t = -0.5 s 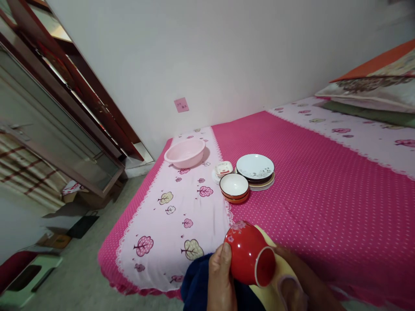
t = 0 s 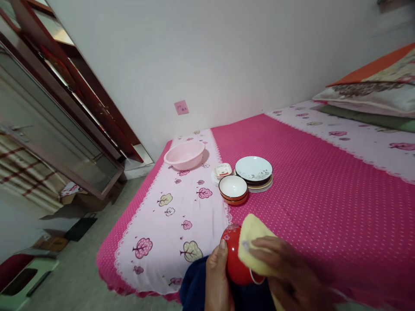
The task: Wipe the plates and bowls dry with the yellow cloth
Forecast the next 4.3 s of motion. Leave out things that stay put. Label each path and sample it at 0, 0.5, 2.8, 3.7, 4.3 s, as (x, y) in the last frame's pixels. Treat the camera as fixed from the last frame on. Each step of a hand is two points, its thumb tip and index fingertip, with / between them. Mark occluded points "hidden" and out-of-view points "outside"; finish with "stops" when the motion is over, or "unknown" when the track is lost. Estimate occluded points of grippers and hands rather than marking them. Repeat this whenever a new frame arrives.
red bowl with white interior: (237, 257) (241, 256) (233, 252) (220, 253) (218, 240)
yellow cloth: (257, 244) (268, 255) hidden (250, 250) (260, 248)
left hand: (226, 238)/(238, 235) (229, 245)/(238, 248) (219, 239)/(231, 242) (221, 235)/(229, 236) (202, 227)/(207, 225)
right hand: (274, 269)/(256, 252) (268, 252)/(256, 240) unknown

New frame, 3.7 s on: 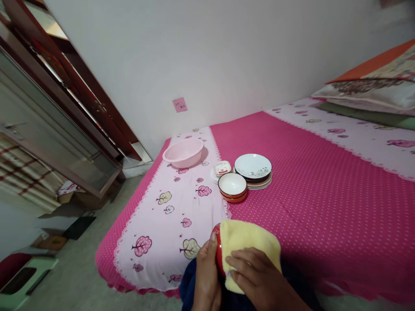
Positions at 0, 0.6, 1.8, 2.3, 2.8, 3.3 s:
red bowl with white interior: (219, 251) (218, 238) (225, 246) (223, 243) (226, 244) (231, 250)
yellow cloth: (250, 247) (259, 244) (250, 244) (250, 255) (257, 246) (256, 245)
left hand: (220, 233)/(229, 233) (201, 224)/(206, 222) (213, 233)/(220, 229) (211, 232)/(219, 229) (211, 233)/(214, 227) (217, 236)/(224, 231)
right hand: (240, 280)/(229, 276) (252, 267)/(244, 270) (250, 258)/(234, 251) (248, 271)/(231, 270) (256, 256)/(240, 252) (256, 254)/(241, 245)

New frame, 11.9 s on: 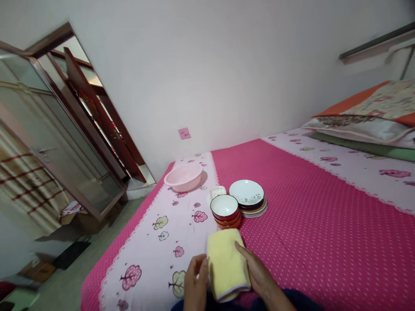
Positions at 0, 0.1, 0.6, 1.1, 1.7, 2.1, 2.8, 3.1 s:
yellow cloth: (228, 263) (227, 263) (215, 266) (216, 265) (220, 257) (221, 261) (216, 261) (218, 262)
left hand: (208, 257)/(206, 258) (213, 259)/(205, 253) (206, 259)/(206, 250) (204, 260)/(210, 252) (205, 254)/(212, 251) (218, 267)/(219, 256) (208, 254)/(213, 251) (204, 253)/(212, 254)
right hand: (234, 242)/(222, 244) (234, 244)/(222, 246) (228, 257)/(220, 254) (225, 262)/(217, 258) (231, 259)/(222, 249) (231, 256)/(223, 249) (227, 261)/(221, 254) (228, 265)/(221, 256)

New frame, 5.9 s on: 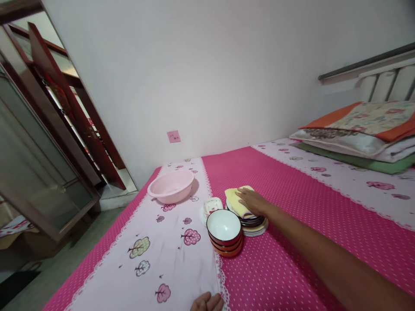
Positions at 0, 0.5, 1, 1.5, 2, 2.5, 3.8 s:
right hand: (237, 202)/(234, 195) (237, 203)/(234, 195) (291, 232)/(287, 233) (304, 303)/(297, 300) unknown

